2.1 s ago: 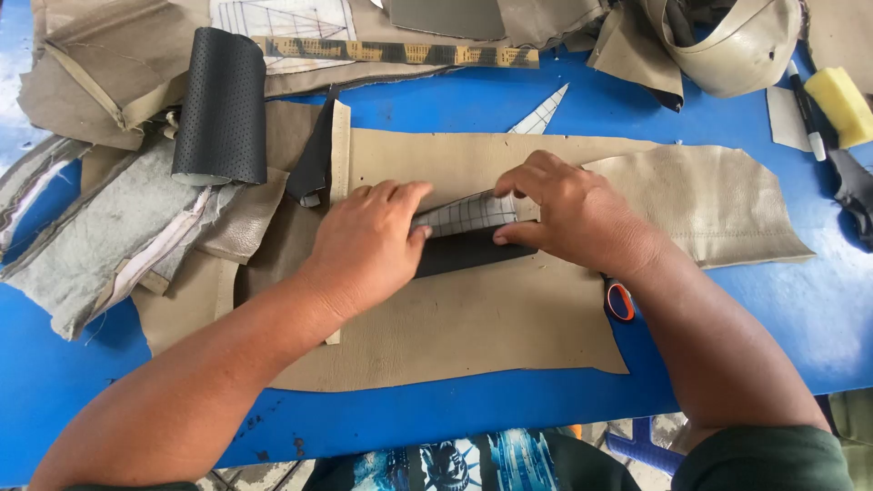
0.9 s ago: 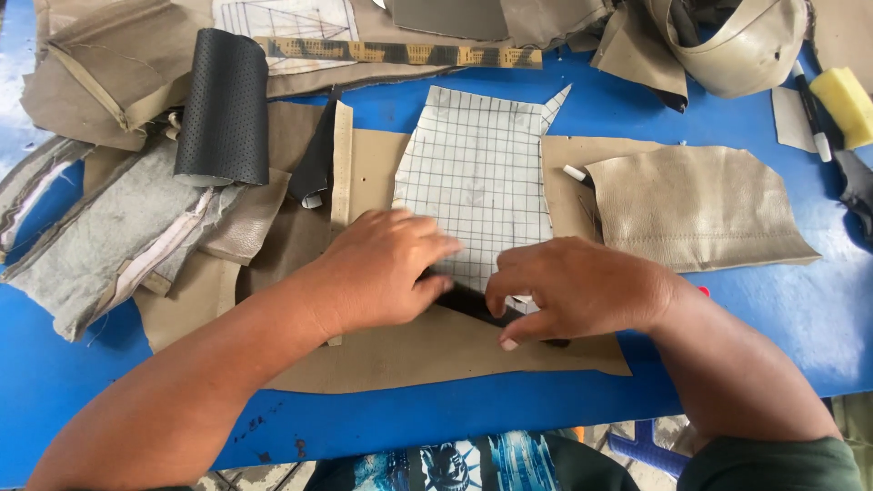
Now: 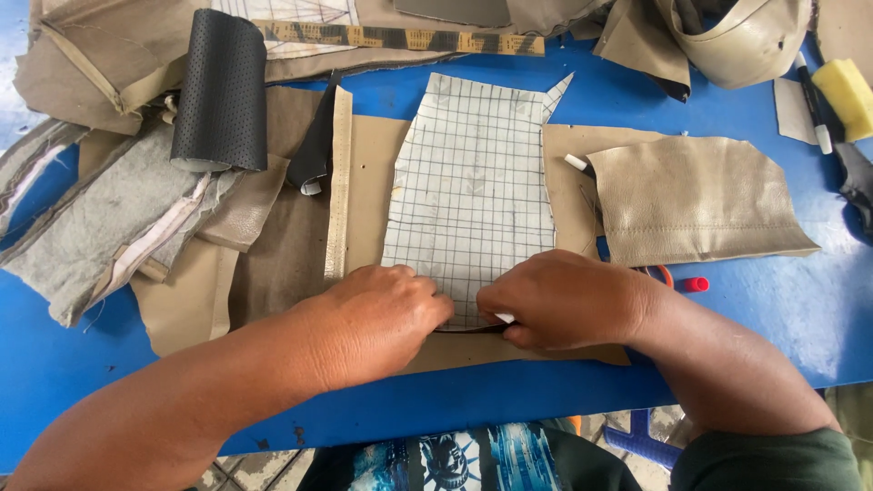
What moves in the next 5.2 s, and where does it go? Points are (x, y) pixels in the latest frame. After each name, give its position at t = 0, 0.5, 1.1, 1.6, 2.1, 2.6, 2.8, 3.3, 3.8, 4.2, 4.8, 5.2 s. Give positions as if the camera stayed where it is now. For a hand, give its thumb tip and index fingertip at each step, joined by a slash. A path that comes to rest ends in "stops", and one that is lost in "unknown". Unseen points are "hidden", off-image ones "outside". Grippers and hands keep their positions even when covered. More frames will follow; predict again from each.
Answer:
black leather piece with white grid backing: (471, 199) (470, 196) (468, 196) (466, 196) (464, 194) (460, 183) (462, 183) (460, 178) (457, 176) (461, 168) (463, 174) (460, 177)
small white glue tube: (506, 318) (514, 265) (464, 312) (419, 317) (512, 293) (514, 283) (518, 263) (523, 237) (518, 193) (423, 231) (564, 212) hidden
left hand: (423, 317)/(425, 318) (428, 329)/(430, 322) (389, 318)/(418, 289) (369, 293)/(401, 301) (380, 304)/(406, 295) (405, 305)/(407, 291) (407, 286)/(411, 277) (419, 278)/(435, 262) (477, 369)/(464, 270) (485, 378)/(454, 272) (488, 345)/(482, 253) (482, 335)/(476, 261)
right hand: (506, 337)/(497, 325) (482, 271)/(467, 281) (460, 323)/(460, 301) (425, 324)/(402, 308) (521, 291)/(486, 296) (530, 289)/(493, 276) (522, 280)/(503, 262) (518, 262)/(513, 223) (491, 220)/(495, 193) (417, 237)/(411, 226) (547, 239)/(539, 221) (517, 294)/(511, 266)

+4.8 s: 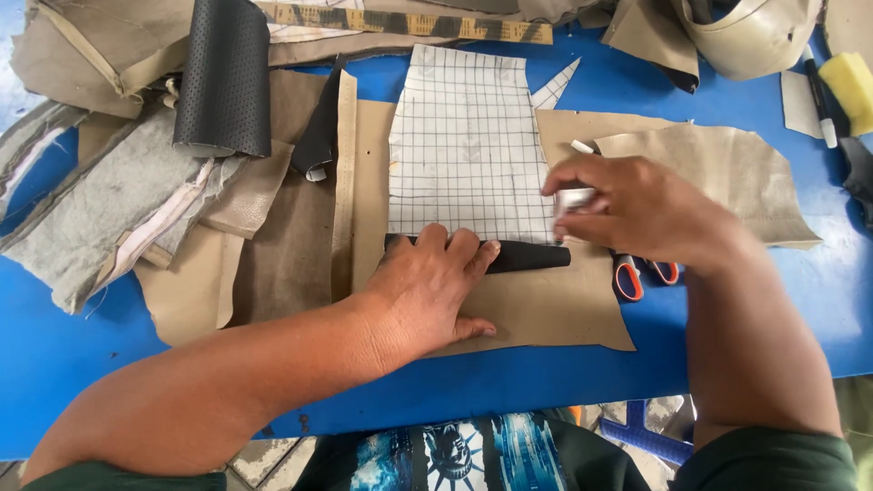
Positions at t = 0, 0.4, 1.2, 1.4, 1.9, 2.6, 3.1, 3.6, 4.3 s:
black leather piece with white grid backing: (471, 164) (468, 166) (466, 153) (467, 151) (463, 153) (461, 136) (468, 154) (465, 148) (467, 138)
small white glue tube: (573, 202) hidden hidden hidden (531, 182) (420, 186) (574, 185) (541, 220) (526, 217)
left hand: (494, 336)/(489, 243) (488, 325)/(482, 251) (436, 232)/(428, 228) (438, 250)/(436, 251) (471, 298)/(465, 236) (471, 309)/(458, 252) (469, 294)/(468, 228) (427, 253)/(426, 227) (427, 206)/(426, 209)
right hand: (555, 229)/(548, 211) (524, 284)/(519, 256) (526, 226)/(534, 212) (528, 227)/(530, 214) (510, 197)/(508, 188) (401, 202)/(399, 188) (559, 205)/(549, 192) (529, 227)/(523, 215) (525, 214)/(519, 203)

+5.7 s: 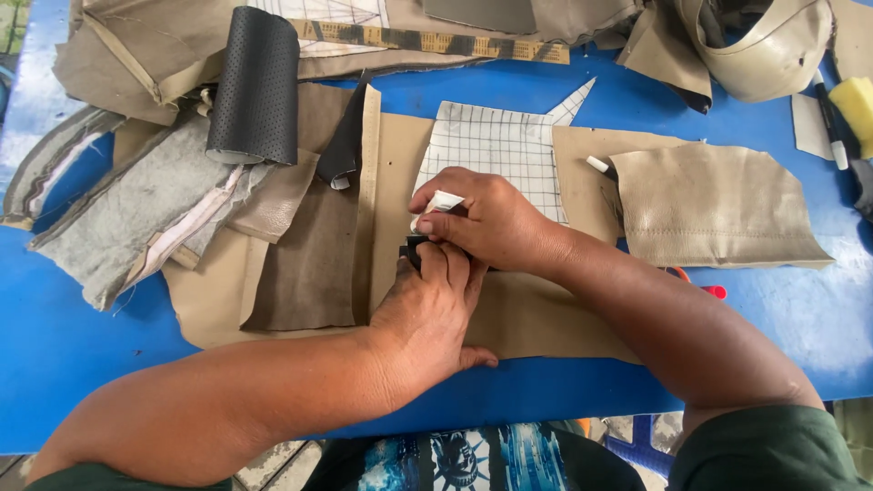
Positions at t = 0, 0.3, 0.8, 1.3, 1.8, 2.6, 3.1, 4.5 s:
black leather piece with white grid backing: (496, 164) (484, 190) (492, 187) (490, 177) (487, 175) (517, 146) (492, 172) (496, 173)
small white glue tube: (438, 206) (522, 208) (597, 201) (562, 206) (560, 198) (443, 162) (575, 165) (548, 213)
left hand: (490, 363)/(479, 252) (487, 348)/(484, 249) (480, 312)/(485, 237) (447, 214)/(445, 208) (482, 277)/(482, 220) (490, 305)/(477, 223) (492, 291)/(478, 218) (460, 204)/(451, 208)
right hand: (417, 219)/(413, 204) (505, 227)/(497, 219) (583, 213)/(568, 218) (547, 224)/(541, 205) (547, 221)/(540, 192) (413, 186)/(418, 164) (542, 199)/(541, 185) (545, 216)/(546, 206)

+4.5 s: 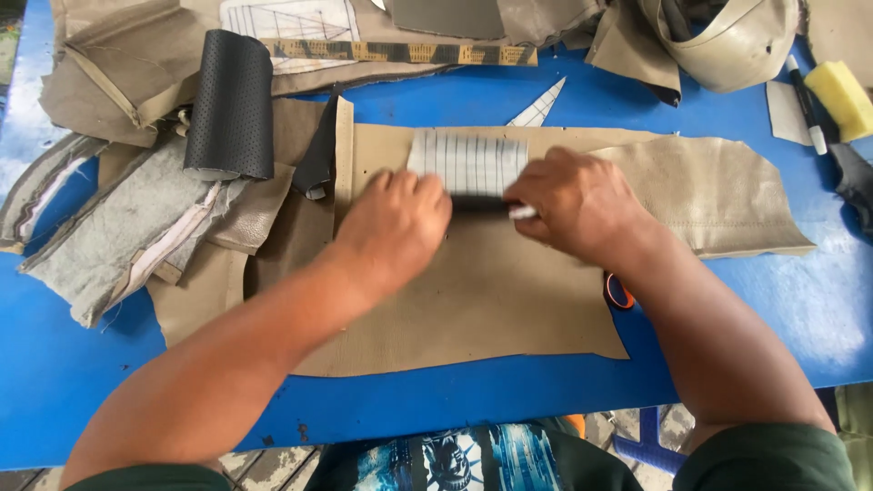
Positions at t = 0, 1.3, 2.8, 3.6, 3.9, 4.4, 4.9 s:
black leather piece with white grid backing: (469, 175) (460, 201) (473, 186) (461, 185) (476, 185) (491, 173) (489, 167)
small white glue tube: (522, 211) (512, 182) (546, 158) (501, 151) (574, 153) (533, 166) (523, 159)
left hand: (436, 207)/(429, 211) (465, 302)/(453, 232) (485, 282)/(471, 205) (485, 287)/(466, 207) (464, 253)/(467, 208) (445, 165)/(460, 163) (459, 143)/(468, 142)
right hand: (519, 214)/(520, 204) (505, 211)/(494, 197) (529, 172)/(516, 158) (485, 175)/(478, 162) (553, 168)/(546, 164) (529, 179)/(527, 165) (513, 166)/(518, 155)

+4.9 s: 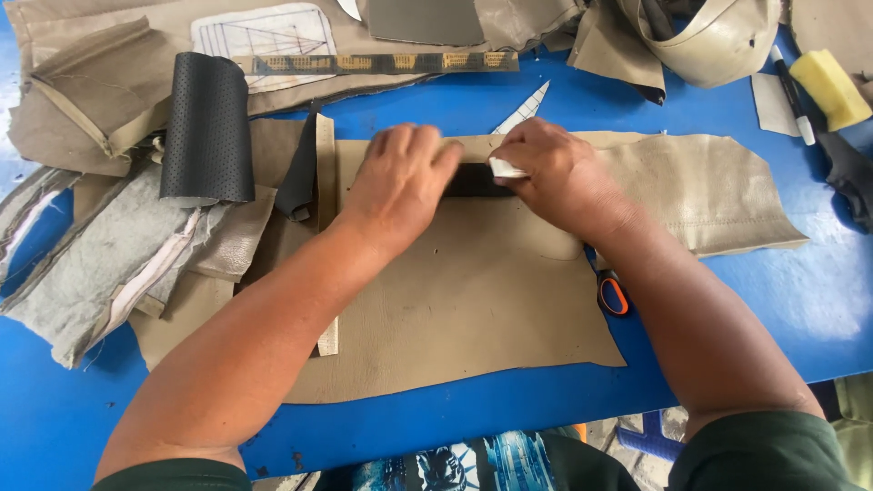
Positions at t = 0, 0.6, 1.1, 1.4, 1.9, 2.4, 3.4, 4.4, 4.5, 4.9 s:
black leather piece with white grid backing: (472, 180) (459, 203) (504, 221) (489, 178) (451, 178) (446, 196) (448, 206) (448, 196) stops
small white glue tube: (506, 169) (540, 150) (559, 118) (577, 118) (534, 241) (513, 290) (435, 324) (528, 272) (529, 260) (522, 260)
left hand: (440, 158)/(449, 155) (415, 140)/(420, 128) (484, 233)/(476, 201) (479, 259)/(466, 200) (448, 295)/(439, 248) (426, 319)/(417, 318) (410, 409)/(374, 382) (402, 316)/(401, 316) (396, 301)/(397, 302) (411, 284)/(410, 288)
right hand: (496, 176)/(501, 166) (507, 165)/(508, 152) (540, 134)/(538, 125) (541, 114)/(545, 101) (527, 252)/(511, 229) (524, 309)/(509, 291) (428, 352)/(408, 328) (528, 297)/(508, 288) (528, 281)/(509, 277) (530, 274)/(509, 266)

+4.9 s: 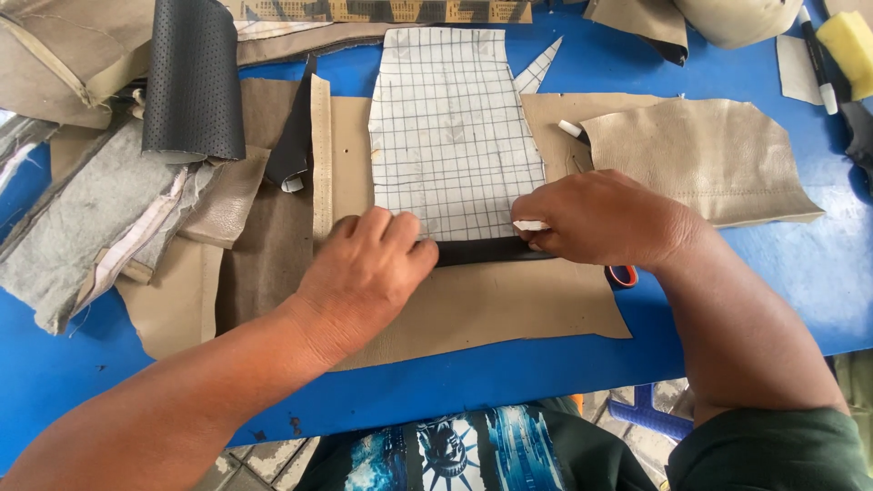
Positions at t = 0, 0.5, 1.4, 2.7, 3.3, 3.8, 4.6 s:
small white glue tube: (531, 225) (528, 225) (450, 216) (538, 221) (537, 190) (538, 183) (540, 168)
left hand: (415, 248)/(413, 253) (463, 334)/(458, 253) (480, 360)/(470, 256) (449, 292)/(444, 250) (419, 223)/(412, 206) (399, 210)/(401, 204) (482, 317)/(471, 239)
right hand: (539, 241)/(517, 232) (538, 239)/(516, 226) (439, 232)/(430, 204) (527, 250)/(523, 235) (524, 212)/(530, 201) (534, 207)/(488, 205) (511, 179)/(508, 171)

